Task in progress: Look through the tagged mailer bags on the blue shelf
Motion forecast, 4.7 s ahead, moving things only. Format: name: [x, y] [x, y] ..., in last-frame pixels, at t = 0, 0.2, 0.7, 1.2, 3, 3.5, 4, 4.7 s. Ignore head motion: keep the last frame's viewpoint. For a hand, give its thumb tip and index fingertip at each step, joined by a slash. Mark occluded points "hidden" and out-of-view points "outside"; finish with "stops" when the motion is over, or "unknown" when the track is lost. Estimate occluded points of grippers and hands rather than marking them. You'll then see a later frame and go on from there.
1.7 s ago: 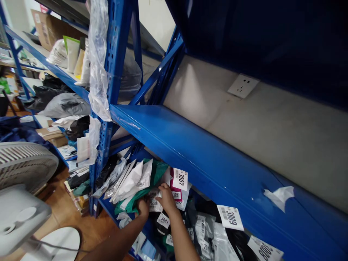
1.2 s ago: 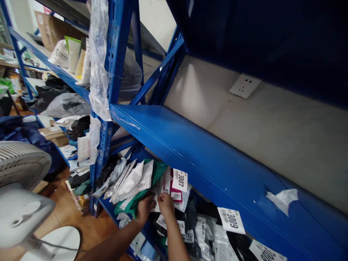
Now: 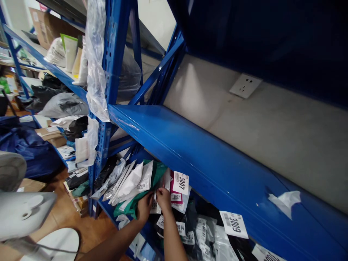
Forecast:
white 3012 number label: [141, 186] [141, 186] [141, 186] [141, 186] [141, 193] [140, 192] [116, 213] [203, 198]
green packaged garment: [145, 193] [144, 191] [144, 191] [143, 191] [148, 198] [149, 201] stops
clear bag with pale garment and 2010 tag: [157, 199] [156, 198] [156, 199] [156, 200] [164, 200] stops
white packaged garment: [142, 180] [142, 179] [142, 179] [142, 179] [148, 181] [152, 179] [151, 180] [149, 184]
right hand: [157, 189]/[154, 192] [157, 190]/[154, 192] [157, 191]/[154, 193] [156, 187]/[155, 194] [142, 192]/[141, 192] [144, 191]/[140, 191] [125, 219]/[122, 223] [207, 195]/[211, 201]

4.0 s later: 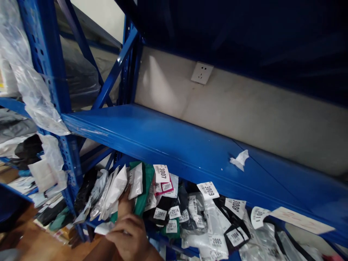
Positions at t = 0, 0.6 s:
white 3012 number label: [104, 228] [184, 181]
left hand: [128, 196]/[131, 193] [131, 250]/[144, 238]
right hand: [115, 230]/[112, 235] [185, 178]/[191, 181]

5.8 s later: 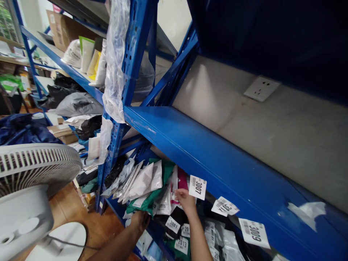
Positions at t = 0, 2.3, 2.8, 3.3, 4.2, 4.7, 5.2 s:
clear bag with pale garment and 2010 tag: [164, 201] hidden hidden [164, 206] [161, 210] [163, 208] [165, 213]

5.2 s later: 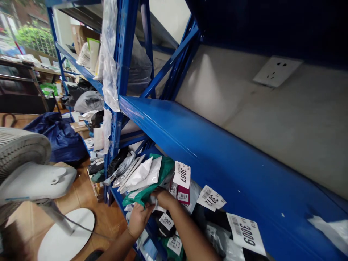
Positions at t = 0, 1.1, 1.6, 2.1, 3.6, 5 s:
clear bag with pale garment and 2010 tag: [159, 205] [158, 202] [157, 202] [157, 202] [157, 198] [158, 196]
left hand: [151, 208]/[154, 205] [150, 200]/[154, 199] [148, 204]/[152, 202] [148, 206]/[154, 200] [148, 204]/[150, 209] [151, 204]/[150, 212]
right hand: [154, 200]/[148, 197] [154, 199]/[148, 197] [155, 200]/[145, 197] [155, 200]/[145, 198] [150, 209]/[147, 205] [152, 209]/[148, 205]

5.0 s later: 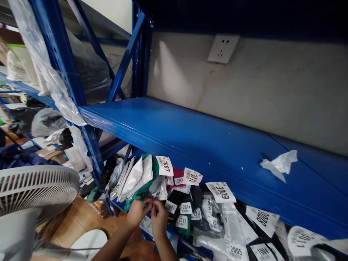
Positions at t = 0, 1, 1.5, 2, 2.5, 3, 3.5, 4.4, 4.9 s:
left hand: [152, 201]/[153, 208] [154, 198]/[153, 206] [154, 194]/[152, 202] [150, 195]/[152, 199] [152, 193]/[151, 200] [149, 196]/[151, 199] [150, 198]/[152, 200] [152, 196]/[155, 203] [149, 196]/[152, 198]
right hand: [154, 204]/[150, 203] [153, 202]/[151, 203] [153, 202]/[152, 202] [154, 202]/[152, 201] [155, 201]/[153, 202] [154, 198]/[151, 203] stops

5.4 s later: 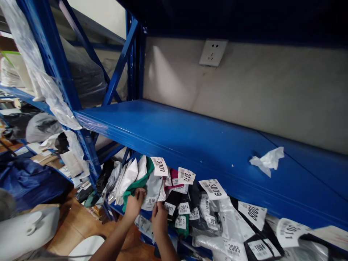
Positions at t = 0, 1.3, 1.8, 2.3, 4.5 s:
left hand: [143, 191]/[146, 194] [149, 204]/[152, 202] [150, 202]/[151, 204] [148, 202]/[149, 201] unknown

